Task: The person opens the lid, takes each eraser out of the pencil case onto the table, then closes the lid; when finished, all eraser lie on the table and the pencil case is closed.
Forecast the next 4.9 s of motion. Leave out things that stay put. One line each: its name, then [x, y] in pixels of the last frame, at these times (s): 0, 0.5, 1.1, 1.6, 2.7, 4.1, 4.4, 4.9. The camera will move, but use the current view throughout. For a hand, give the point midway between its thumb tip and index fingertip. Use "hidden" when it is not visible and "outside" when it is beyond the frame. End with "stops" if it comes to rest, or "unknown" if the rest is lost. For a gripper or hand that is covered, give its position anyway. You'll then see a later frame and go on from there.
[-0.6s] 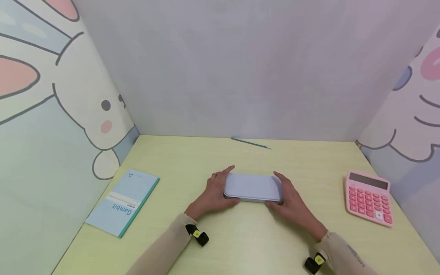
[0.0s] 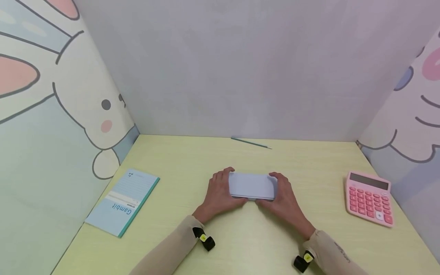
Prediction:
lavender pencil case: [252, 186] [252, 186] [253, 187] [252, 186] [252, 178] stops
right hand: [266, 189] [269, 186] [279, 179] [282, 167] [285, 163] [268, 180] [264, 187] [264, 189]

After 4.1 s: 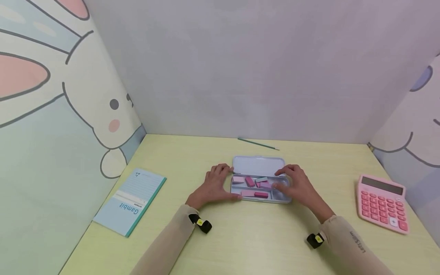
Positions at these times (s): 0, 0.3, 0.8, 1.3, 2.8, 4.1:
purple eraser: [266, 185] [266, 185] [267, 185] [277, 176] [297, 169] hidden
right hand: [276, 183] [272, 190] [272, 191] [284, 180] [303, 172] [279, 175]

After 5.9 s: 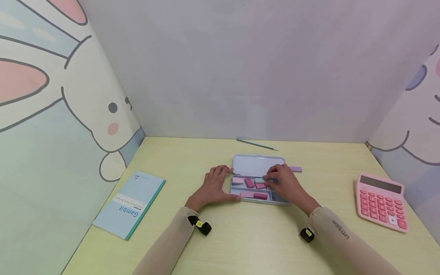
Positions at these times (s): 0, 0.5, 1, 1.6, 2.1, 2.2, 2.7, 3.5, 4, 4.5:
light blue eraser: [260, 180] [262, 178] [277, 171] [303, 167] [311, 168] stops
right hand: [267, 184] [268, 181] [284, 173] [310, 168] [319, 170] [318, 171] [317, 171] [314, 166] [289, 165] [266, 172]

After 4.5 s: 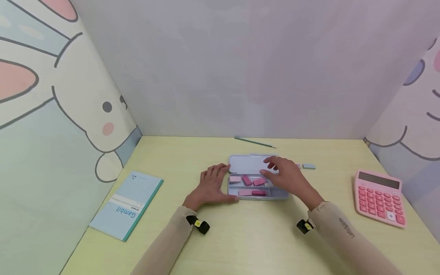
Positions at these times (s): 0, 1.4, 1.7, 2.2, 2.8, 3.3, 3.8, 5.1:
rose pink eraser: [246, 180] [251, 178] [260, 178] [283, 177] [296, 174] stops
right hand: [264, 170] [254, 180] [266, 181] [289, 180] [303, 176] [301, 175] [303, 173] [268, 193]

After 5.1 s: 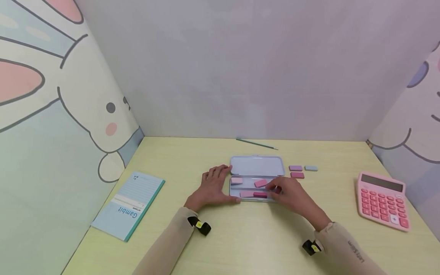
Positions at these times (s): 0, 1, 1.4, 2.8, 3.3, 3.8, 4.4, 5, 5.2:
dark magenta eraser: [260, 195] [260, 194] [266, 189] [301, 177] [313, 176] stops
right hand: [270, 194] [264, 196] [271, 191] [307, 178] [320, 176] [318, 177] [316, 179] [297, 173] [288, 171]

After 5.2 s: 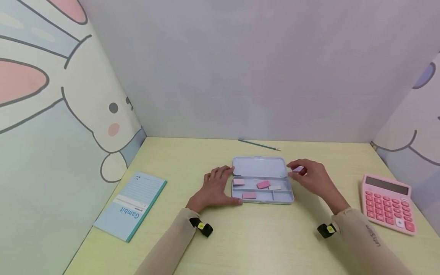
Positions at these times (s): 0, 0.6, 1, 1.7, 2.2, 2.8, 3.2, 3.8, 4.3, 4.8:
pale pink eraser: [239, 182] [239, 182] [239, 182] [239, 182] [239, 181] [251, 179] [266, 176] [289, 177] [301, 178] [301, 184]
right hand: [291, 173] [260, 177] [251, 180] [242, 184] [240, 184] [254, 182] [270, 179] [294, 180] [307, 181] [309, 186]

